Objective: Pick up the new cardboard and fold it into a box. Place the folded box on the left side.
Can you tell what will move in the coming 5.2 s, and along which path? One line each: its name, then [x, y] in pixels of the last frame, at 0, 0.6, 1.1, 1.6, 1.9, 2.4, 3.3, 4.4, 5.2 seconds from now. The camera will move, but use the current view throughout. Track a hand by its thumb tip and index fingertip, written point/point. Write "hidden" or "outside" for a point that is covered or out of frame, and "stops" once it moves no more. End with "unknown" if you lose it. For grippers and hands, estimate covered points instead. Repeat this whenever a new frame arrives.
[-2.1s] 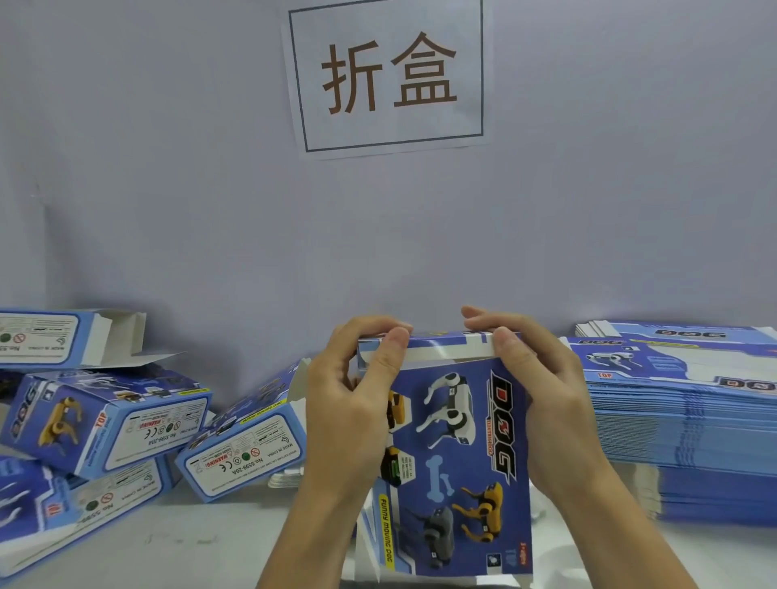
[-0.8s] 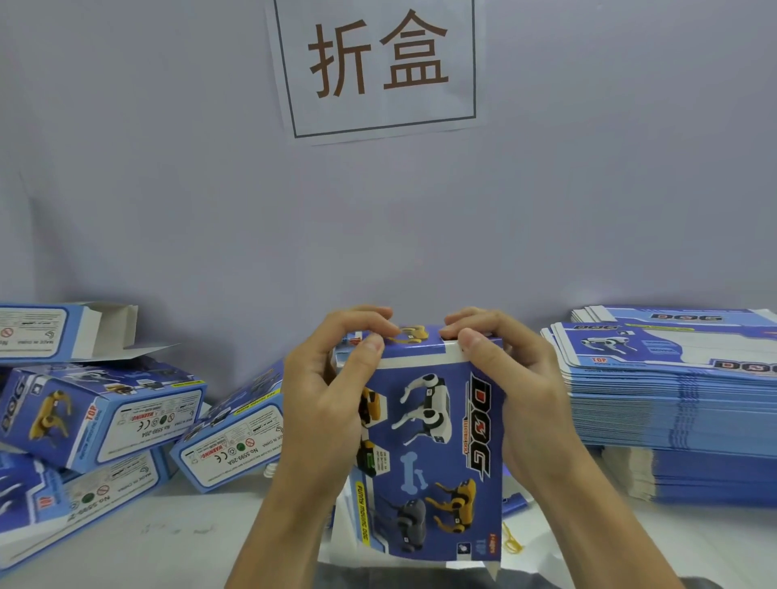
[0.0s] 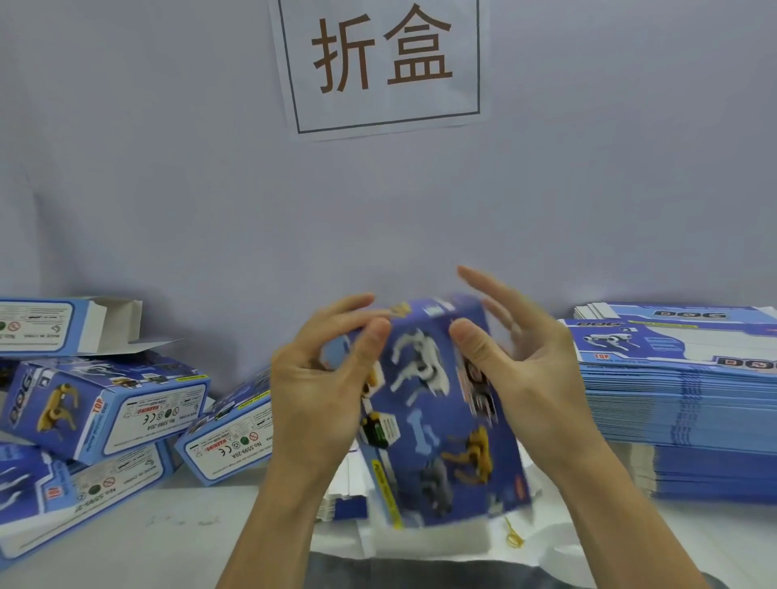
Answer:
blue DOG toy carton: [435, 415] [449, 276] [425, 419] [436, 436] [441, 465] [428, 453] [483, 462] hidden hidden
blue DOG toy carton: hidden [444, 438] hidden hidden hidden hidden hidden [426, 345] [440, 351]
left hand: [375, 323]/[385, 309] [370, 336]/[393, 339] [382, 320]/[360, 305] [402, 335]/[397, 328] [388, 346]/[383, 367] [356, 340]/[377, 354] [468, 479]/[458, 408] [383, 375]/[388, 369] [396, 336]/[369, 321]
right hand: [448, 322]/[457, 281] [471, 305]/[485, 291] [462, 349]/[453, 303] [448, 344]/[453, 317] [461, 335]/[440, 347] [495, 324]/[451, 346] [606, 311]/[537, 310] [519, 327]/[510, 334] [489, 349]/[485, 317]

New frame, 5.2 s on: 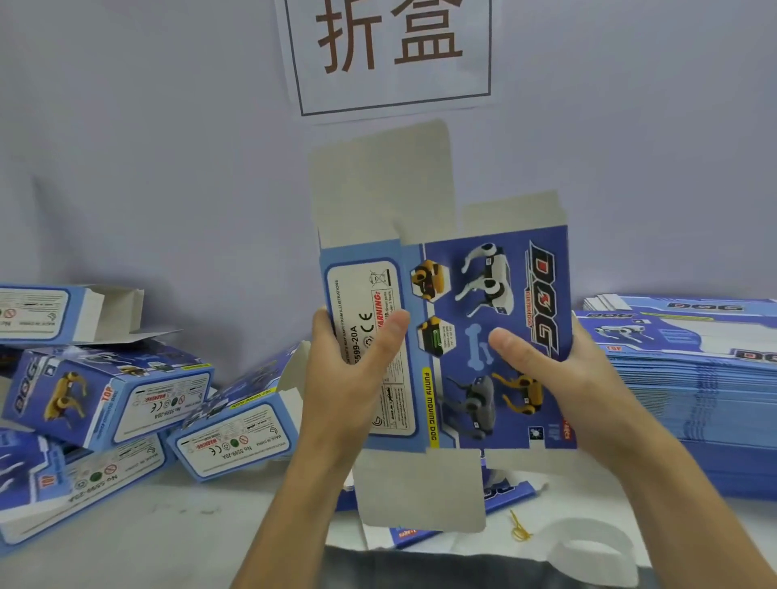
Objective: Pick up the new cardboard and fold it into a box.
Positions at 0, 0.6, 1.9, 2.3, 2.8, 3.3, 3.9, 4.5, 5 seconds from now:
blue DOG toy carton: [447, 340] [467, 377] [452, 418] [445, 417] [442, 400] [446, 398] [441, 402] stops
left hand: [402, 322]/[374, 309] [426, 348]/[417, 320] [368, 301]/[378, 327] [363, 297]/[374, 268] [378, 300]/[385, 262] [381, 298]/[395, 287] [368, 289]/[386, 275] [382, 295]/[398, 285] [388, 309]/[394, 299]
right hand: [501, 338]/[494, 305] [511, 335]/[482, 290] [499, 290]/[466, 301] [496, 296]/[466, 275] [493, 318]/[472, 281] [495, 299]/[470, 280] [496, 294]/[483, 279] [506, 309]/[493, 297] [493, 309]/[484, 298]

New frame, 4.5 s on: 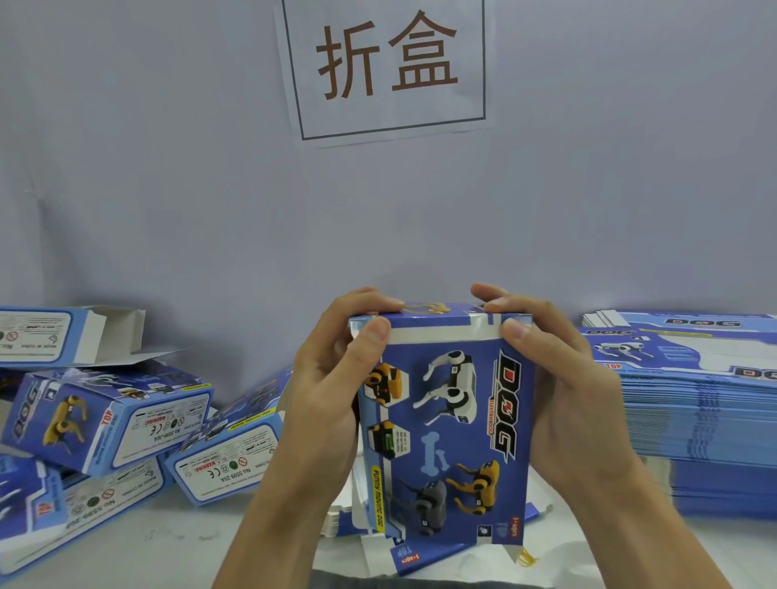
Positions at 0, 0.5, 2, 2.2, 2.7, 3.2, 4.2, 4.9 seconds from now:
blue DOG toy carton: [443, 431] [439, 431] [303, 307] [386, 289] [424, 437] [446, 471] [438, 484] [227, 229]
left hand: [383, 321]/[398, 311] [389, 335]/[395, 325] [214, 310]/[193, 349] [328, 322]/[317, 342] [369, 332]/[347, 314] [405, 362]/[401, 368] [393, 393]/[391, 365] [326, 324]/[296, 310]
right hand: [504, 333]/[491, 322] [491, 334]/[482, 322] [442, 329]/[424, 370] [410, 343]/[418, 344] [445, 396]/[438, 332] [483, 335]/[454, 351] [474, 382]/[458, 362] [573, 345]/[534, 324]

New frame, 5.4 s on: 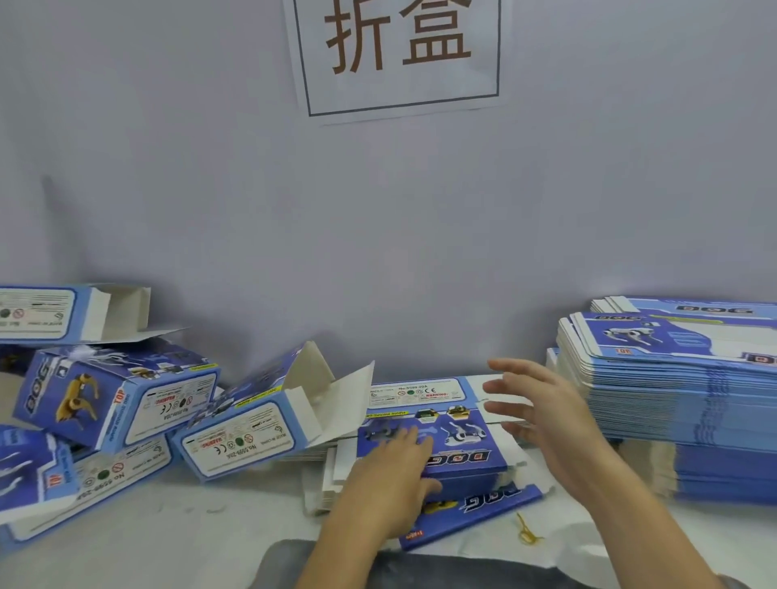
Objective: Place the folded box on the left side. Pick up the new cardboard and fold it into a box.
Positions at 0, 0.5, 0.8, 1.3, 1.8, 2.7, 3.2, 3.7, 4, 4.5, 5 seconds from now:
blue DOG toy carton: [427, 431] [421, 367] [483, 321] [473, 324] [469, 328] [481, 353] [470, 401] [475, 422] [466, 411] [469, 401] [471, 404]
left hand: [439, 479]/[435, 433] [412, 380]/[417, 379] [493, 395]/[503, 363] [437, 347]/[392, 308] [471, 349]/[400, 304] [444, 287]/[430, 279] [450, 298]/[415, 284] [374, 312]/[355, 242] [363, 279]/[390, 292] [408, 305]/[402, 286] [395, 278]/[400, 262]
right hand: [501, 374]/[485, 366] [531, 359]/[515, 349] [466, 321]/[455, 322] [518, 337]/[507, 300] [495, 328]/[488, 289] [494, 310]/[549, 187] [486, 305]/[480, 285] [523, 292]/[496, 231] [551, 252]/[495, 285] [513, 295]/[489, 280] [523, 270]/[488, 266]

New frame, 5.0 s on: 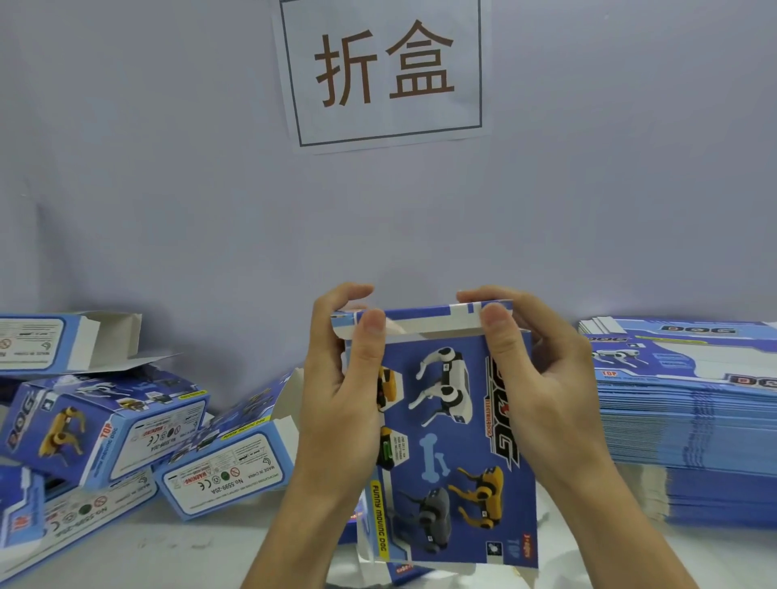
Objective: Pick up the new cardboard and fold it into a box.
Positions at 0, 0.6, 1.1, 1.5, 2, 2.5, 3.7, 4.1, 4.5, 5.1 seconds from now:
blue DOG toy carton: [444, 443] [444, 442] [445, 452] [445, 452] [438, 455] [433, 461] [456, 450] [384, 355] [396, 288] [430, 440]
left hand: [377, 312]/[382, 295] [387, 314]/[386, 299] [396, 321]/[404, 321] [408, 325]/[401, 323] [412, 308]/[397, 326] [403, 316]/[390, 320] [410, 339]/[421, 339] [316, 304]/[286, 298] [345, 334]/[322, 344] [359, 322]/[361, 301]
right hand: [500, 303]/[467, 298] [500, 318]/[473, 312] [496, 318]/[470, 314] [500, 323]/[476, 322] [473, 316]/[453, 319] [466, 321]/[453, 314] [489, 331]/[476, 336] [513, 289]/[500, 281] [423, 330]/[442, 321] [430, 400]/[428, 352]

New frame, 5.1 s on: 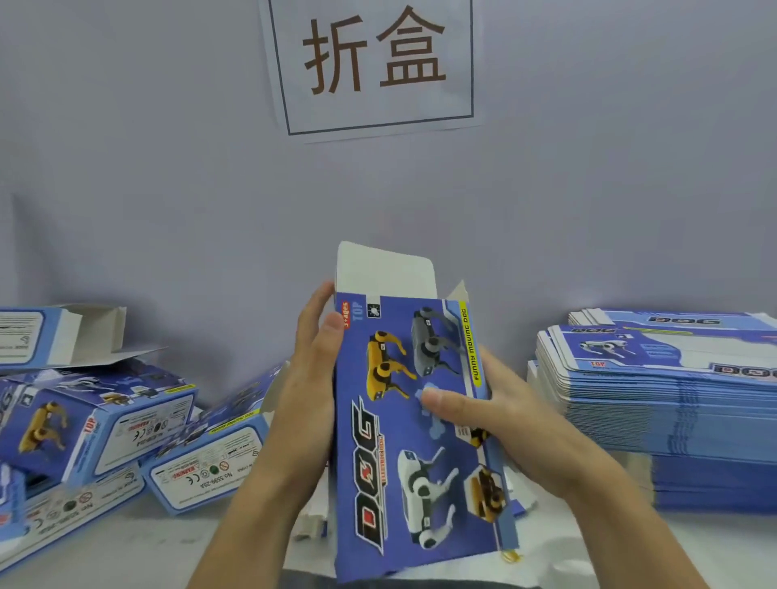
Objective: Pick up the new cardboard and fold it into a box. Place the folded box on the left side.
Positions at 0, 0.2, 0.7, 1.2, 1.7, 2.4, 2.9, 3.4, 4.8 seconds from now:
blue DOG toy carton: [420, 431] [412, 434] [423, 456] [414, 442] [419, 443] [422, 445] [434, 442] outside hidden
blue DOG toy carton: [403, 462] [403, 462] [403, 462] [403, 462] [403, 462] [403, 462] [403, 462] [403, 462] [399, 376]
left hand: [348, 312]/[351, 292] [333, 319]/[340, 281] [344, 321]/[379, 362] [306, 318]/[345, 335] [363, 339]/[362, 314] [369, 337]/[368, 323] [424, 441]/[406, 361] [285, 334]/[265, 354] [390, 379]/[398, 386]
right hand: [420, 391]/[418, 343] [430, 396]/[447, 310] [465, 314]/[436, 337] [495, 335]/[463, 332] [469, 342]/[449, 309] [450, 344]/[448, 326] [564, 300]/[500, 293] [529, 333]/[500, 324] [454, 426]/[454, 454]

